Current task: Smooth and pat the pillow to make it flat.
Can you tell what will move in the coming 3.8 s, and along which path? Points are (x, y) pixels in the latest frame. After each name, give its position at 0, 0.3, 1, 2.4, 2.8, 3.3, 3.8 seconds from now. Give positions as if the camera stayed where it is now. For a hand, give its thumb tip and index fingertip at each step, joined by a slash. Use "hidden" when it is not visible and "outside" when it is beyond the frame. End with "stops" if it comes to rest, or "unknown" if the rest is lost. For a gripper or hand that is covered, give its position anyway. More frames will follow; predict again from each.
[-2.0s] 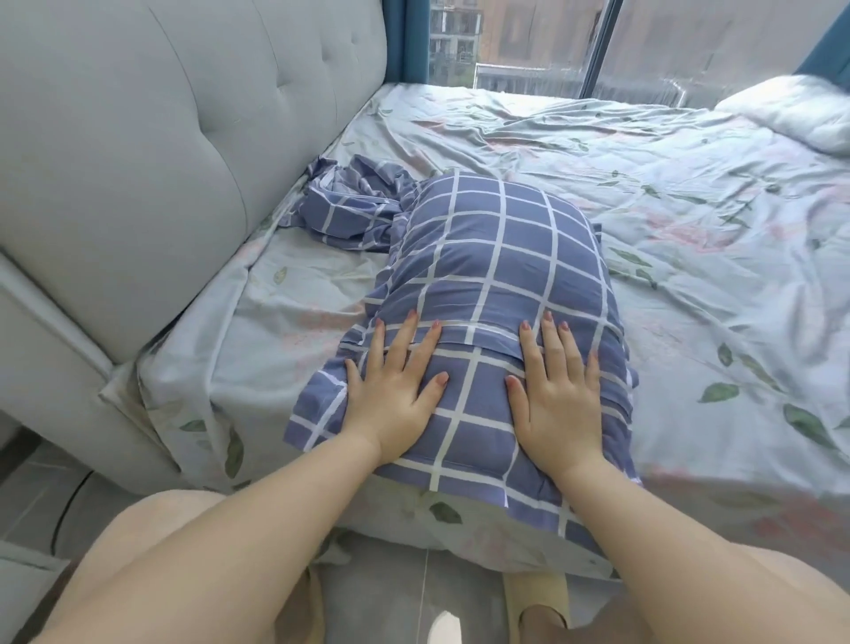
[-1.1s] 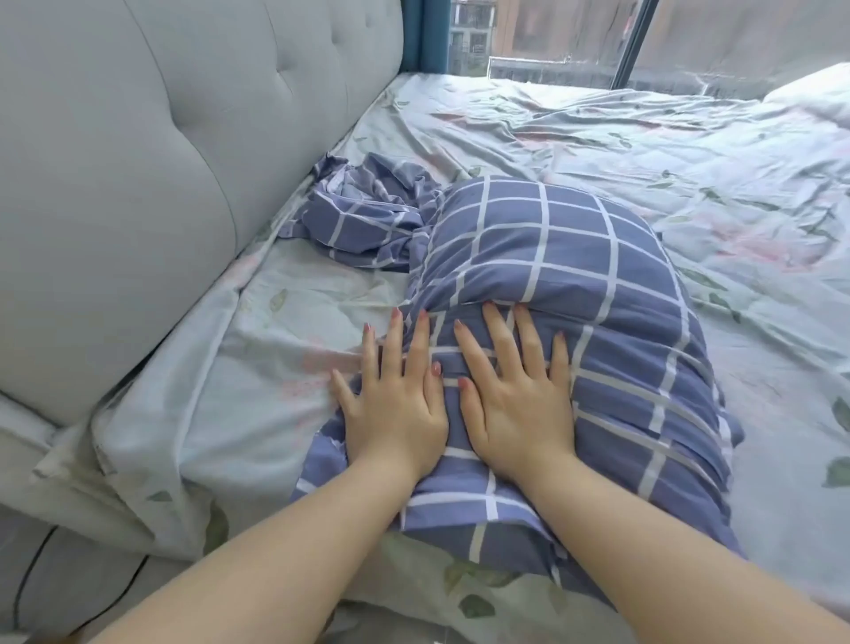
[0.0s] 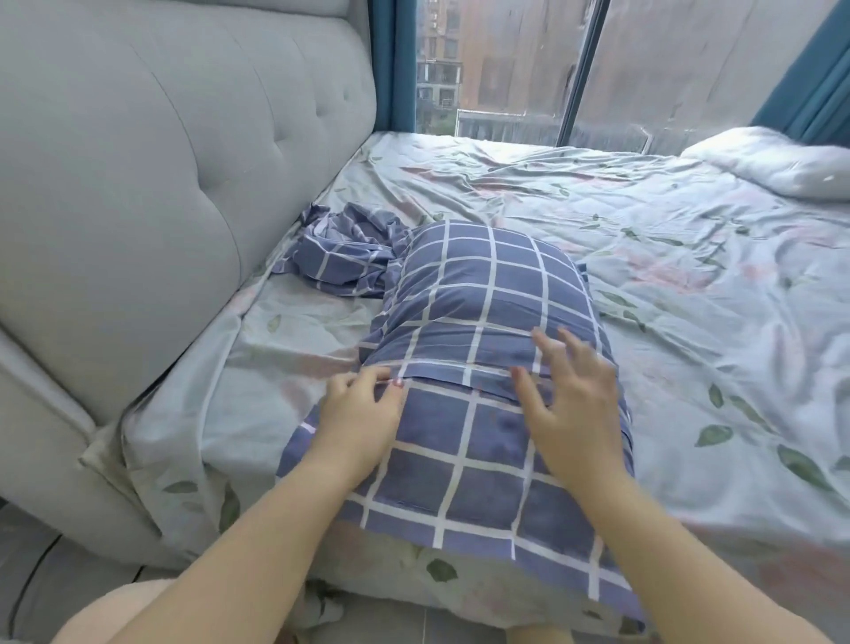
blue checked pillow: (475, 385) (489, 391) (521, 355) (455, 358) (450, 366) (439, 342) (442, 359)
left hand: (394, 374)/(393, 371) (408, 398)/(383, 464) (357, 323)/(315, 330) (436, 349)/(437, 311) (436, 369)/(437, 338) (437, 341)/(436, 308) (465, 363)/(452, 327)
right hand: (515, 367)/(534, 333) (574, 336)/(581, 363) (550, 355)/(530, 385) (493, 360)/(489, 322) (496, 380)/(494, 342) (488, 347)/(488, 310) (606, 348)/(607, 319)

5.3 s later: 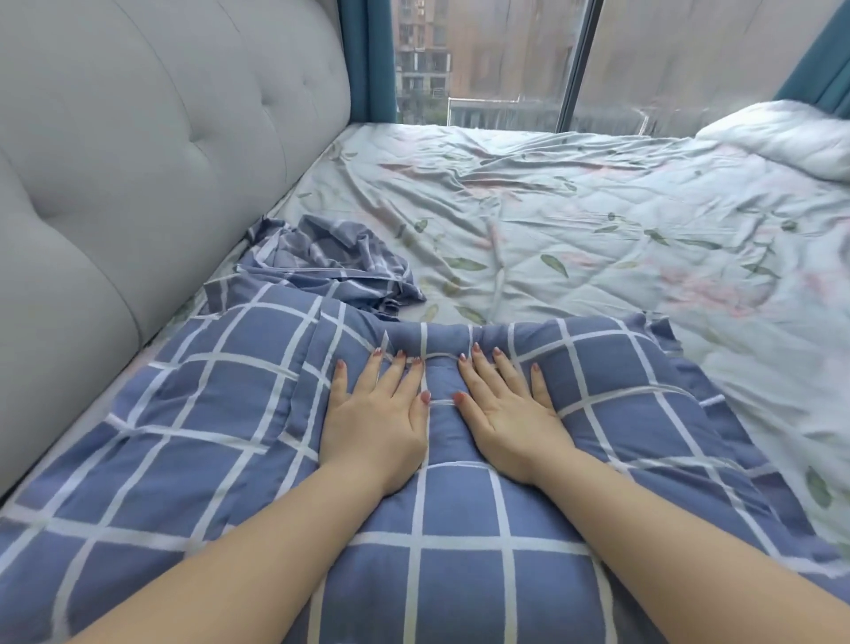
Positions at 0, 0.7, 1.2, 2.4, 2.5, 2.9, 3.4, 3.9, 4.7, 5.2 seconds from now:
blue checked pillow: (432, 471) (423, 485) (407, 453) (435, 472) (435, 472) (423, 444) (439, 479) (404, 450) (412, 464) (422, 444)
left hand: (421, 384)/(417, 344) (422, 431)/(409, 379) (268, 292)/(277, 273) (255, 395)/(260, 352) (255, 391)/(260, 348) (265, 364)/(263, 324) (218, 357)/(223, 350) (546, 364)/(542, 335) (515, 400)/(513, 370) (519, 354)/(514, 329)
right hand: (459, 390)/(461, 349) (469, 411)/(467, 372) (342, 283)/(346, 265) (325, 376)/(328, 332) (325, 373)/(328, 331) (325, 346)/(325, 311) (401, 372)/(398, 333) (557, 414)/(551, 369) (595, 412)/(578, 377) (630, 335)/(661, 334)

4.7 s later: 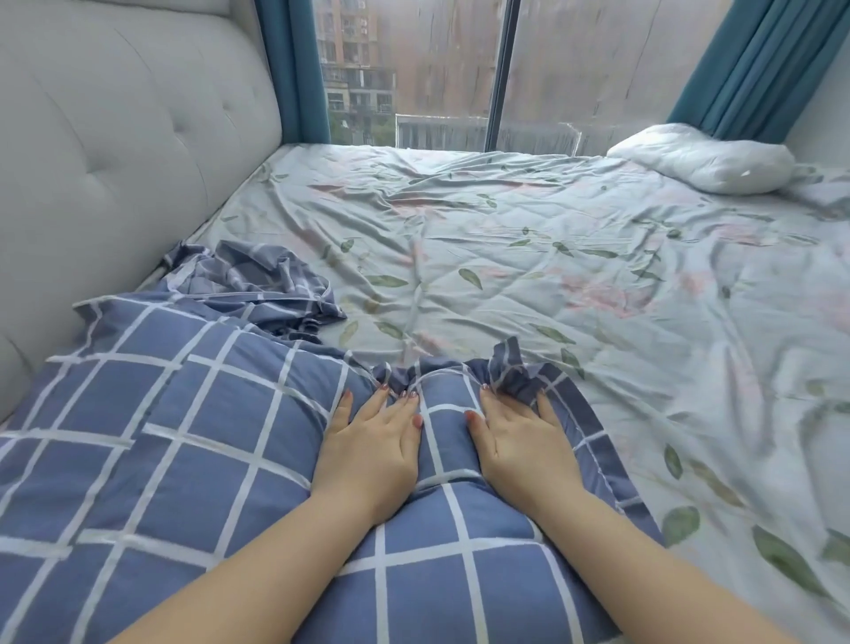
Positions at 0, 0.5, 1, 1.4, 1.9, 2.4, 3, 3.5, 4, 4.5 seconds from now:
blue checked pillow: (319, 478) (335, 458) (323, 538) (372, 568) (319, 374) (297, 450) (276, 472) (289, 476) (292, 458) (294, 452)
left hand: (412, 408)/(417, 380) (418, 365)/(419, 342) outside (148, 580)/(157, 581) (277, 313)/(252, 294) (346, 624)/(331, 491) (298, 532)/(358, 478) (321, 544)/(373, 504) (337, 538)/(375, 547) (345, 538)/(372, 544)
right hand: (478, 413)/(479, 382) (519, 341)/(552, 337) (543, 424)/(559, 403) (646, 437)/(631, 373) (377, 529)/(404, 482) (445, 520)/(444, 501) (390, 607)/(397, 560) (398, 565)/(414, 553) (421, 573)/(420, 551) (466, 471)/(424, 497)

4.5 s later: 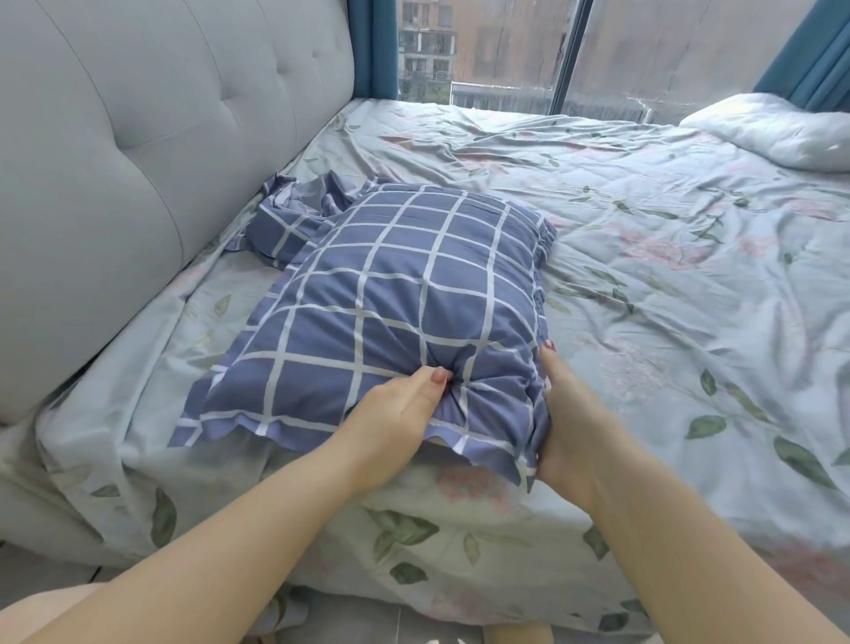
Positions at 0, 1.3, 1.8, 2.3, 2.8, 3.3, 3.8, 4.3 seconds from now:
left hand: (439, 369)/(450, 392) (446, 371)/(470, 413) (441, 361)/(463, 380) (435, 361)/(465, 385) (406, 353)/(427, 377) (359, 367)/(375, 350) (346, 349)/(348, 353) (342, 362)/(351, 356)
right hand: (534, 338)/(493, 366) (467, 413)/(476, 407) (469, 406)/(472, 411) (480, 424)/(493, 418) (500, 416)/(506, 388) (437, 384)/(418, 375) (414, 361)/(419, 377) (428, 359)/(435, 391)

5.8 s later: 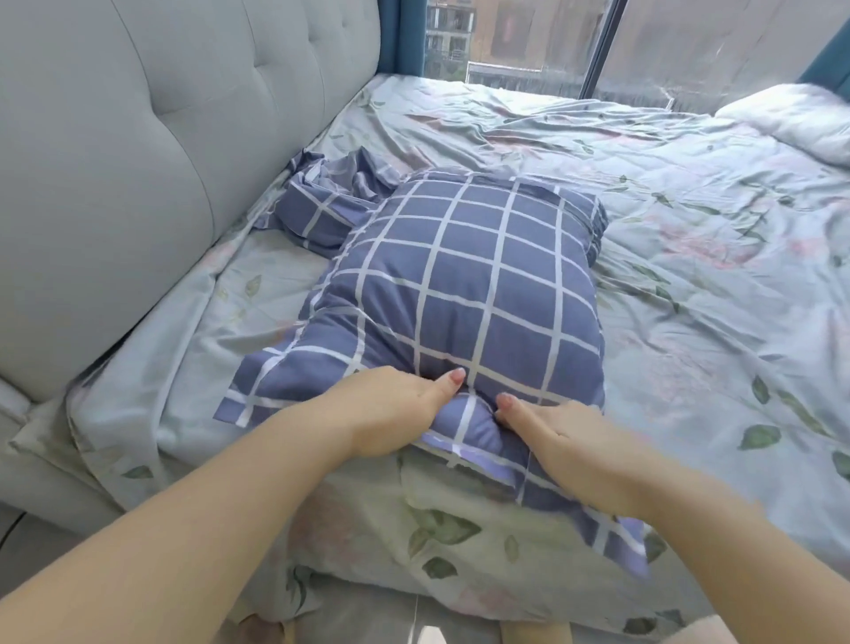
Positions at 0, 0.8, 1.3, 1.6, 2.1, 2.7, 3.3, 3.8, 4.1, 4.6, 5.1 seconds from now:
blue checked pillow: (458, 319) (470, 301) (469, 309) (466, 333) (463, 335) (458, 328) (463, 310) (460, 331) (448, 342) (443, 326) (451, 336)
left hand: (454, 366)/(455, 392) (448, 340)/(454, 323) (444, 362)/(447, 345) (347, 306)/(361, 356) (349, 335)/(334, 361) (362, 360)/(336, 357) (372, 303)/(341, 282) (370, 300)/(346, 299) (349, 324)/(316, 317) (411, 314)/(409, 280) (411, 347)/(398, 298)
right hand: (508, 386)/(490, 416) (505, 351)/(477, 388) (519, 358)/(501, 384) (546, 329)/(525, 381) (434, 395)/(411, 357) (454, 360)/(445, 318) (443, 368)/(463, 301) (471, 373)/(488, 308) (508, 338)/(516, 270) (459, 332)/(473, 288) (462, 369)/(478, 343)

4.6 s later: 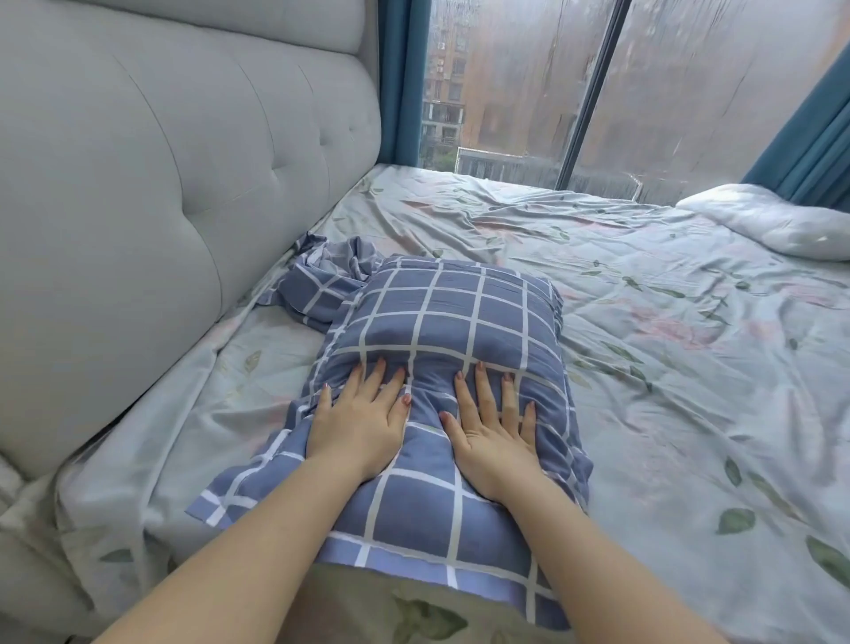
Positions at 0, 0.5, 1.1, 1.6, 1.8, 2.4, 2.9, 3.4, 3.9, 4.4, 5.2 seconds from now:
blue checked pillow: (432, 405) (439, 417) (437, 387) (440, 395) (442, 406) (448, 404) (443, 403) (442, 399) (441, 399) (441, 393) (443, 416)
left hand: (401, 393)/(400, 360) (401, 428)/(390, 379) (402, 413)/(391, 392) (400, 390)/(399, 355) (395, 396)/(400, 373) (425, 488)/(430, 477) (421, 500)/(437, 478) (424, 499)/(436, 479) (421, 460)/(426, 489) (412, 443)/(414, 432) (387, 401)/(403, 448)
right hand: (447, 412)/(460, 369) (449, 450)/(464, 422) (415, 440)/(439, 393) (431, 409)/(438, 401) (445, 440)/(447, 396) (451, 496)/(453, 505) (451, 517)/(438, 499) (449, 497)/(435, 497) (458, 469)/(452, 518) (460, 468)/(448, 462) (502, 440)/(478, 485)

